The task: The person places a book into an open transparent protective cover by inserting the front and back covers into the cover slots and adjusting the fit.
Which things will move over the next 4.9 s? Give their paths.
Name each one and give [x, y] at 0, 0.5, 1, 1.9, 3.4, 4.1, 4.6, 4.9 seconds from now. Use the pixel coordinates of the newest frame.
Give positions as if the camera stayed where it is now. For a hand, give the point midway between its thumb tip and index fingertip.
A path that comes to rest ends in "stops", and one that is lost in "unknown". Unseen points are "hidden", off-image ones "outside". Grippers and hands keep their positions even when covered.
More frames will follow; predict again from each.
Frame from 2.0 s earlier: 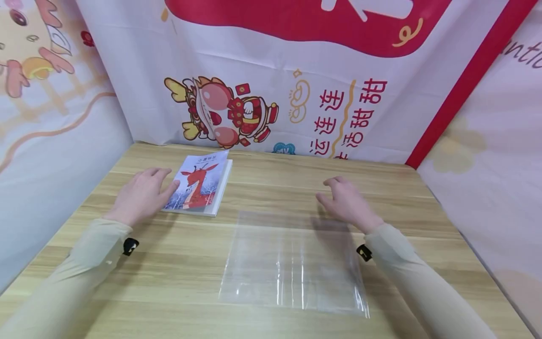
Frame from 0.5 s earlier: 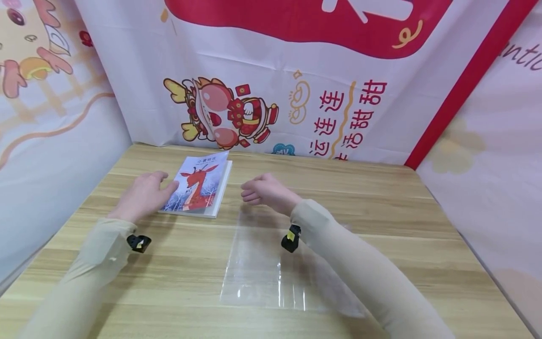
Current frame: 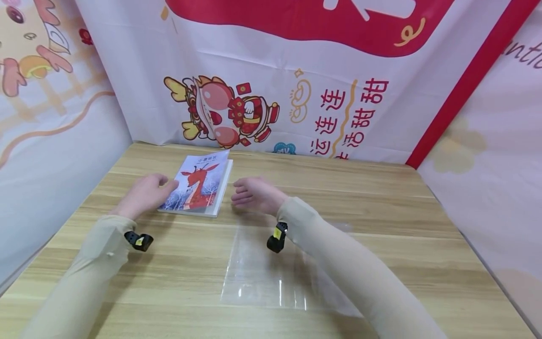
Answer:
left hand: [170, 180] [165, 182] [169, 193] [171, 197] [176, 200] stops
right hand: [231, 186] [227, 189] [227, 189] [221, 189] [222, 189] [223, 190] [218, 190] [217, 183]

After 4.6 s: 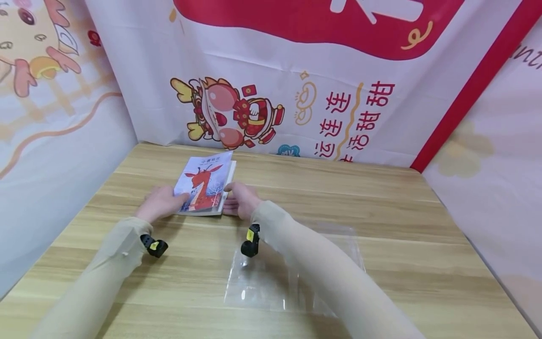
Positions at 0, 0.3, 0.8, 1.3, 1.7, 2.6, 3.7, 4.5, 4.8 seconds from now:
left hand: [181, 201] [183, 201] [184, 202] [184, 200] [182, 200] [180, 196] [183, 186] stops
right hand: [223, 191] [221, 184] [218, 198] [217, 202] [214, 200] [218, 195] [225, 189] [227, 192] [230, 193]

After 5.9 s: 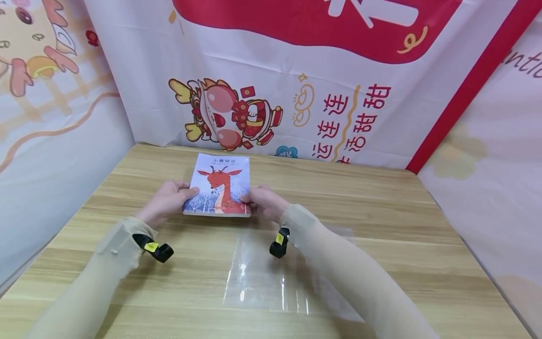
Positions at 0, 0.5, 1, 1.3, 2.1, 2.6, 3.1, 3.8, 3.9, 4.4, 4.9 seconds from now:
book with red deer cover: [220, 185] [227, 188] [234, 189] [238, 190] [248, 192] [259, 196] [269, 206] [290, 219] [293, 221] [312, 232] [325, 236]
left hand: [195, 189] [201, 191] [208, 194] [210, 192] [221, 198] [231, 203] [240, 214] [261, 226] [264, 228] [284, 241] [294, 246]
right hand: [239, 198] [245, 203] [252, 206] [256, 206] [263, 201] [275, 205] [284, 214] [305, 221] [308, 221] [328, 229] [340, 237]

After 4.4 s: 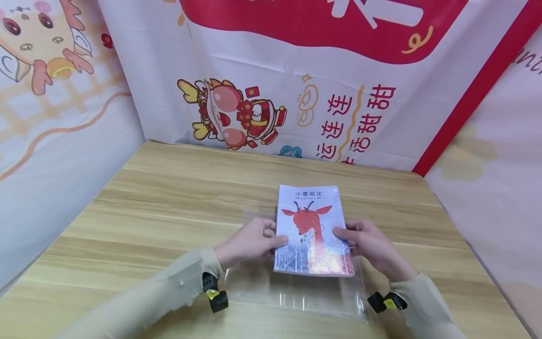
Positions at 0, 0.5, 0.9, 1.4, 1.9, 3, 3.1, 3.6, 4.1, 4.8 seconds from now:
book with red deer cover: [311, 230] [324, 234] [326, 237] [326, 238] [324, 246] [322, 251] stops
left hand: [283, 238] [292, 243] [294, 241] [294, 246] [291, 251] stops
right hand: [327, 228] [339, 236] [341, 235] [342, 238] [340, 245] [337, 240] stops

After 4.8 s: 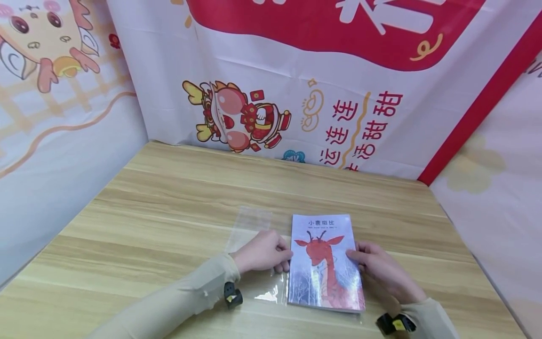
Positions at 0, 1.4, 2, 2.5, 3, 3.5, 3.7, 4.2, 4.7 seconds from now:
right hand: [339, 250] [340, 252] [345, 255] [350, 244] [349, 249] [349, 249] [350, 250] [346, 248] [345, 248]

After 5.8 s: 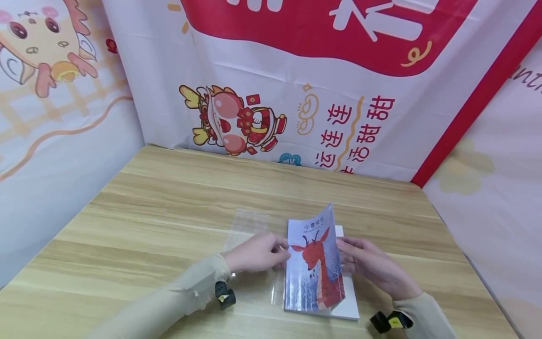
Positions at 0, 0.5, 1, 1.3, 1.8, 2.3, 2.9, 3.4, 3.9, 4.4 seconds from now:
transparent plastic book cover: [269, 278] [269, 278] [269, 278] [269, 278] [265, 251] [261, 256] stops
left hand: [286, 254] [259, 229] [251, 232] [251, 238] [251, 249] stops
right hand: [331, 240] [329, 235] [319, 234] [313, 230] [300, 222] [301, 223] [296, 224] [291, 228] [293, 230] [295, 233]

